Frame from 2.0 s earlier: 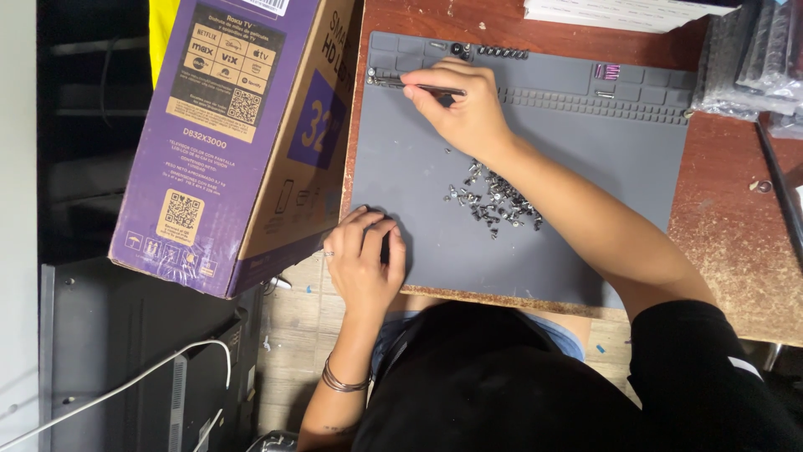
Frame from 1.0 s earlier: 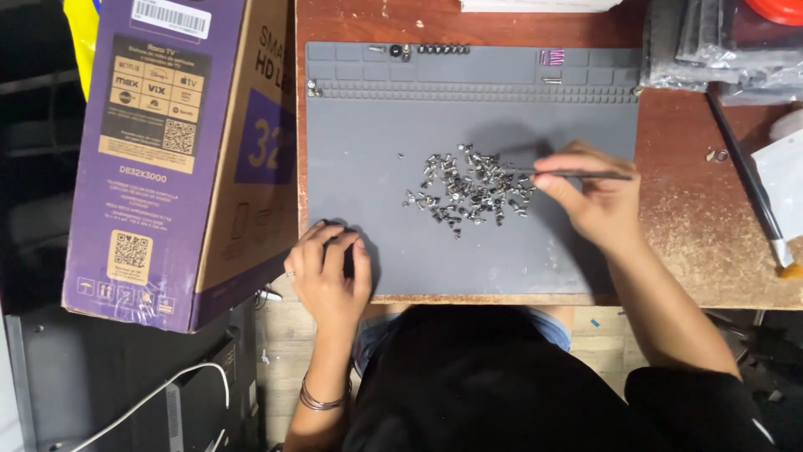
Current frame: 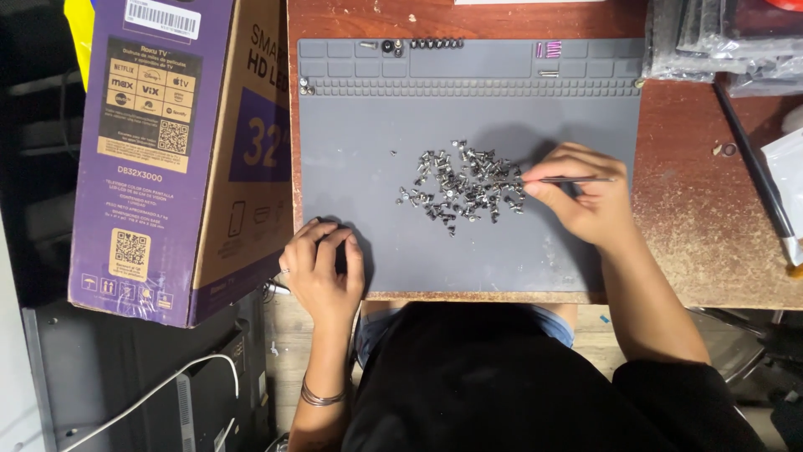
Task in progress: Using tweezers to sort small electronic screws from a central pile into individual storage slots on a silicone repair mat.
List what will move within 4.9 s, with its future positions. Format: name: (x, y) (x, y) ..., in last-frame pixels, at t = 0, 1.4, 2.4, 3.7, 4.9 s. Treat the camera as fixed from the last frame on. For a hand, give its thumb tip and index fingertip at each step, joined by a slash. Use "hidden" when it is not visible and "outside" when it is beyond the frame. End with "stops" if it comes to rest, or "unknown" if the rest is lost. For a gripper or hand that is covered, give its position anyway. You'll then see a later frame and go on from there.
black metal tweezers: (555, 180) (570, 199) (547, 157) (369, 67) (407, 56)
small silver screw: hidden hidden (489, 160) (318, 92) (319, 91)
right hand: (520, 182)/(524, 183) (535, 203)/(541, 199) (508, 162)/(511, 156) (351, 76)/(350, 70) (388, 66)/(388, 57)

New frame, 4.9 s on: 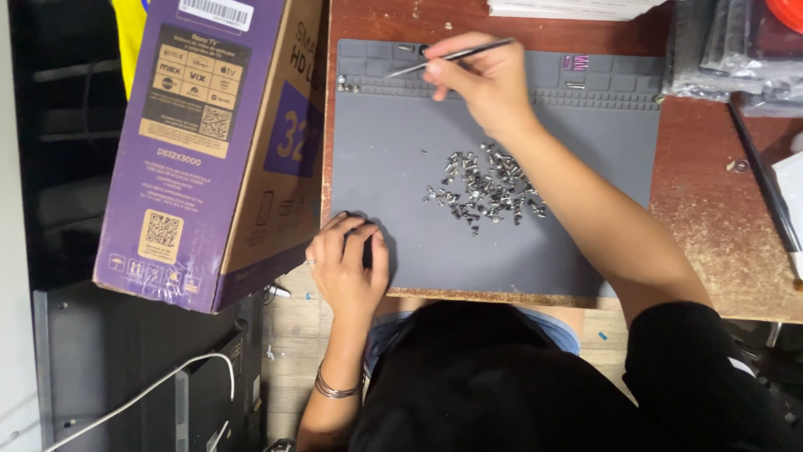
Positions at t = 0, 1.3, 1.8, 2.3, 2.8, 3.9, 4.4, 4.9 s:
black metal tweezers: (448, 58) (557, 159) (547, 157) (419, 92) (415, 90) (565, 165) (561, 169) (571, 167)
small silver screw: hidden (484, 147) (482, 144) (364, 88) stops
right hand: (430, 67)/(430, 58) (534, 157)/(536, 155) (522, 152)/(524, 147) (403, 97)/(402, 90) (400, 97)/(399, 89) (544, 163)/(548, 160) (539, 163)/(541, 163) (545, 159)/(549, 157)

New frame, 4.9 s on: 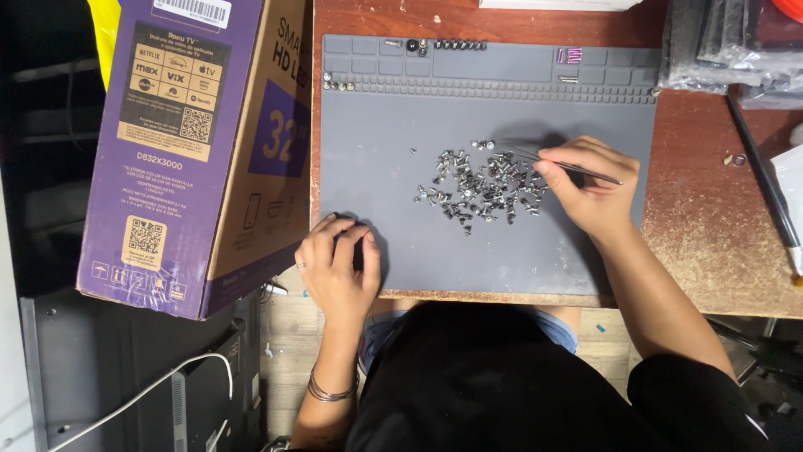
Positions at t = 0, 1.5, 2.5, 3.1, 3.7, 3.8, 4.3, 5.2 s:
black metal tweezers: (563, 166) (554, 163) (412, 70) (410, 73) (408, 73) (411, 65) (383, 63) (385, 65)
wide-head silver screw: (491, 146) (489, 145) (356, 86) (355, 86) (353, 86) (352, 77) (330, 78) (330, 77)
right hand: (537, 157)/(541, 156) (530, 158)/(535, 155) (394, 79)/(394, 70) (391, 82)/(391, 73) (391, 82)/(390, 73) (390, 73)/(390, 64) (364, 72)/(364, 63) (368, 74)/(366, 64)

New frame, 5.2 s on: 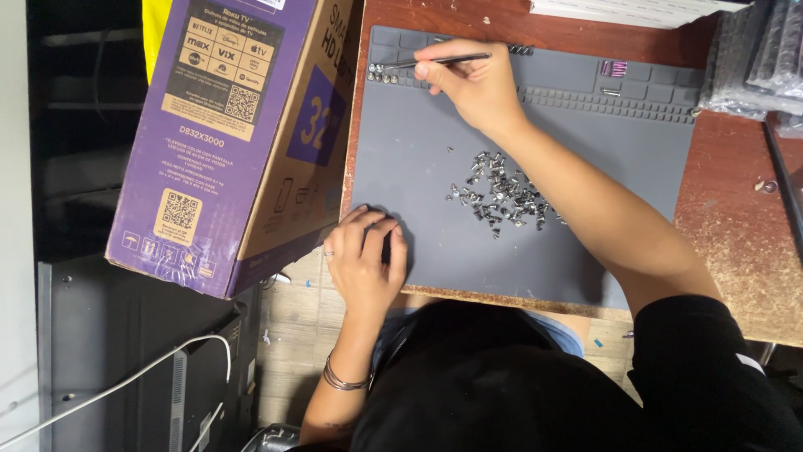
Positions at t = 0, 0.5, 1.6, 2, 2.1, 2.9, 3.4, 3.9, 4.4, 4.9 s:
black metal tweezers: (435, 60) (447, 60) (440, 64) (441, 64) (440, 64) (460, 52) (613, 164) (599, 189) (666, 187) (657, 201)
right hand: (417, 68)/(416, 58) (426, 66)/(427, 57) (422, 70)/(422, 63) (421, 70)/(422, 61) (421, 70)/(421, 62) (439, 57)/(438, 48) (592, 163)/(594, 154) (571, 187)/(574, 176) (639, 185)/(636, 185) (628, 207)/(629, 208)

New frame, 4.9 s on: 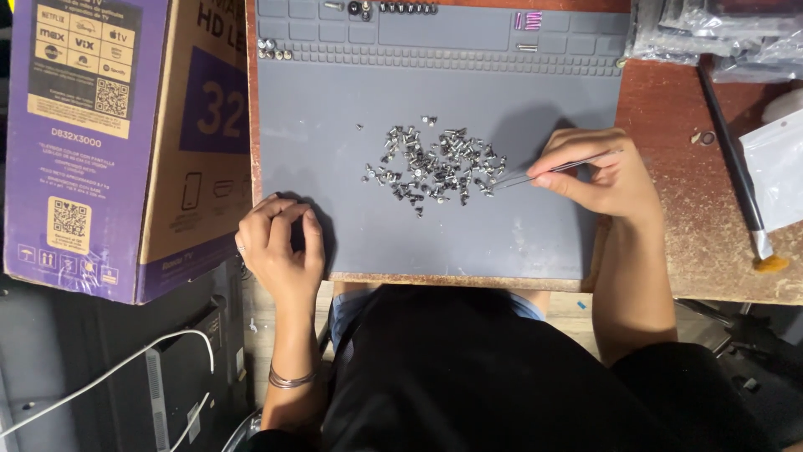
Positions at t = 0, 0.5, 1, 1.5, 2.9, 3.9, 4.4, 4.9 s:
black metal tweezers: (558, 168) (555, 165) (600, 117) (573, 117) (572, 154) (555, 154) (566, 158) (590, 164)
small dark screw: (489, 193) (490, 189) (505, 112) (499, 105) (503, 103) (503, 112) (513, 117) (533, 125)
right hand: (531, 177)/(531, 178) (528, 176)/(529, 176) (584, 114)/(582, 109) (557, 113)/(555, 109) (554, 150)/(563, 138) (541, 147)/(543, 140) (550, 150)/(553, 144) (578, 158)/(583, 151)

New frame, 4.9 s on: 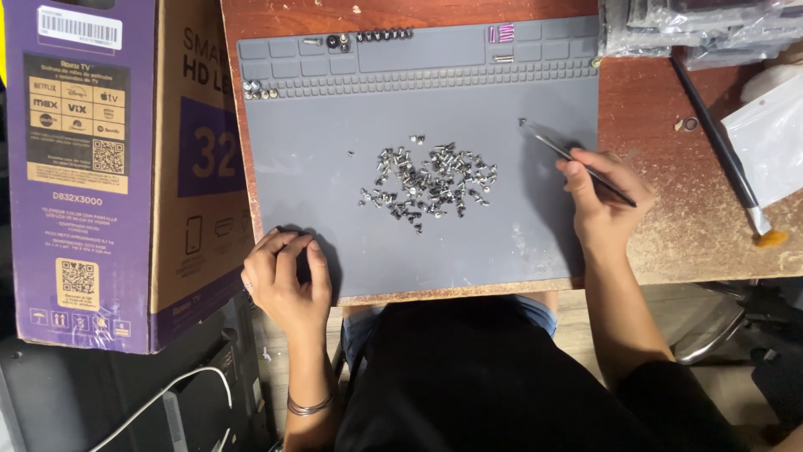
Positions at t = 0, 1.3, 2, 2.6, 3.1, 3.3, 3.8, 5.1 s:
black metal tweezers: (581, 166) (643, 109) (504, 104) (310, 77) (309, 85) (310, 85) (310, 85) (324, 92)
brass-tinted screw: (596, 62) (597, 62) (433, 79) (254, 83) (255, 90) (255, 89) (256, 88) (270, 98)
left hand: (311, 241)/(311, 241) (309, 242)/(310, 238) (307, 247)/(306, 243) (297, 249)/(300, 245) stops
right hand: (568, 161)/(571, 154) (639, 99)/(640, 91) (488, 100)/(485, 92) (295, 86)/(291, 76) (296, 90)/(290, 83) (297, 90)/(291, 83) (297, 90)/(291, 83) (305, 91)/(304, 94)

